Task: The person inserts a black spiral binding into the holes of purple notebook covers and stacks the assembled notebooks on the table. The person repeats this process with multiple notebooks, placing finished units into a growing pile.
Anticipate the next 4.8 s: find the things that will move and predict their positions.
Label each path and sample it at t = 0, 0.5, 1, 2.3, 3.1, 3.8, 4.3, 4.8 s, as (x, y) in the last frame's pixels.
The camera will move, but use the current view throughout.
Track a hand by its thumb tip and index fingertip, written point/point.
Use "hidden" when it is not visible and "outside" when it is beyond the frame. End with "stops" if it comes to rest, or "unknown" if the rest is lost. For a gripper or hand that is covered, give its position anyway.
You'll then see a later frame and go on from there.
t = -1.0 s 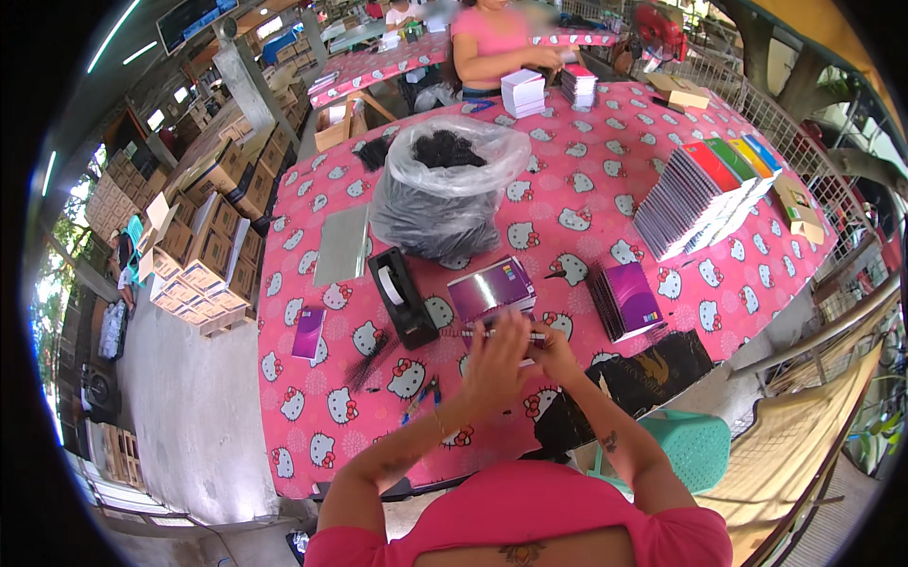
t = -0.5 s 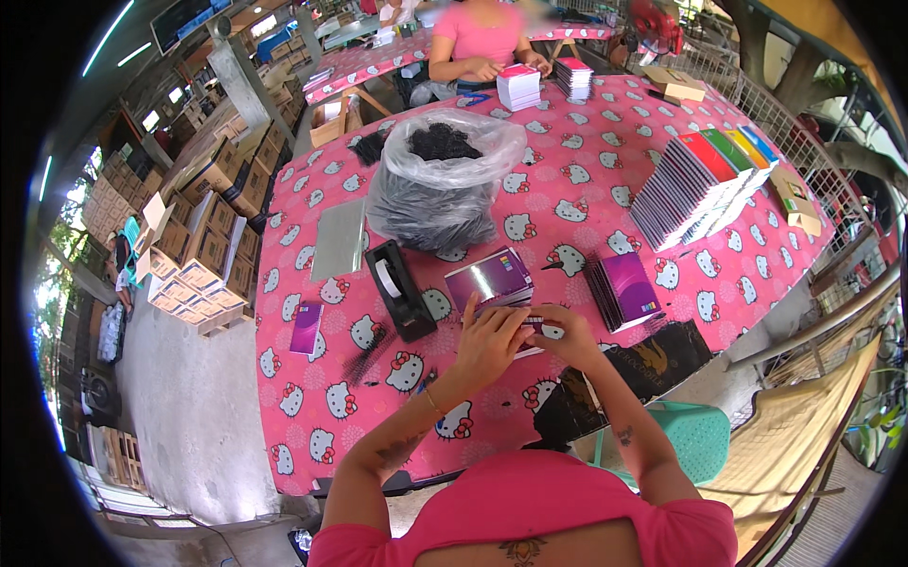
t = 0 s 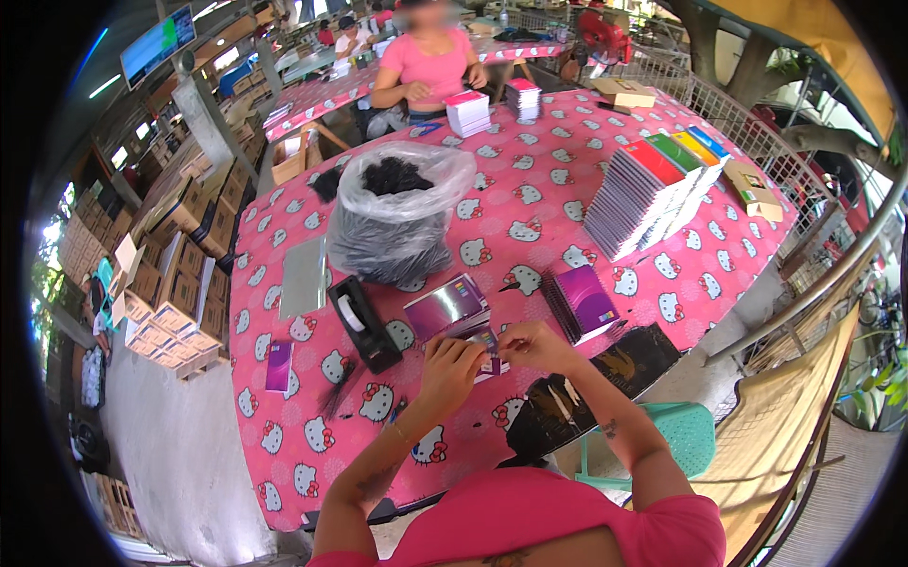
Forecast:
purple spiral notebook: (480, 344) (546, 306) (585, 298) stops
purple notebook: hidden (469, 349) (469, 349) (462, 367) stops
black spiral binding coil: hidden hidden hidden hidden hidden (415, 376) (419, 379) (441, 360)
left hand: (483, 358)/(481, 348) (524, 333)/(523, 310) (448, 381)/(432, 367) (438, 368)/(431, 348) (426, 391)/(423, 381) (422, 372)/(418, 370) (428, 373)/(422, 367) (455, 379)/(435, 353)
right hand: (502, 353)/(502, 349) (558, 313)/(565, 285) (594, 296)/(600, 273) (491, 373)/(489, 347) (487, 373)/(475, 361) (486, 371)/(475, 359) (485, 372)/(474, 361) (485, 370)/(476, 354)

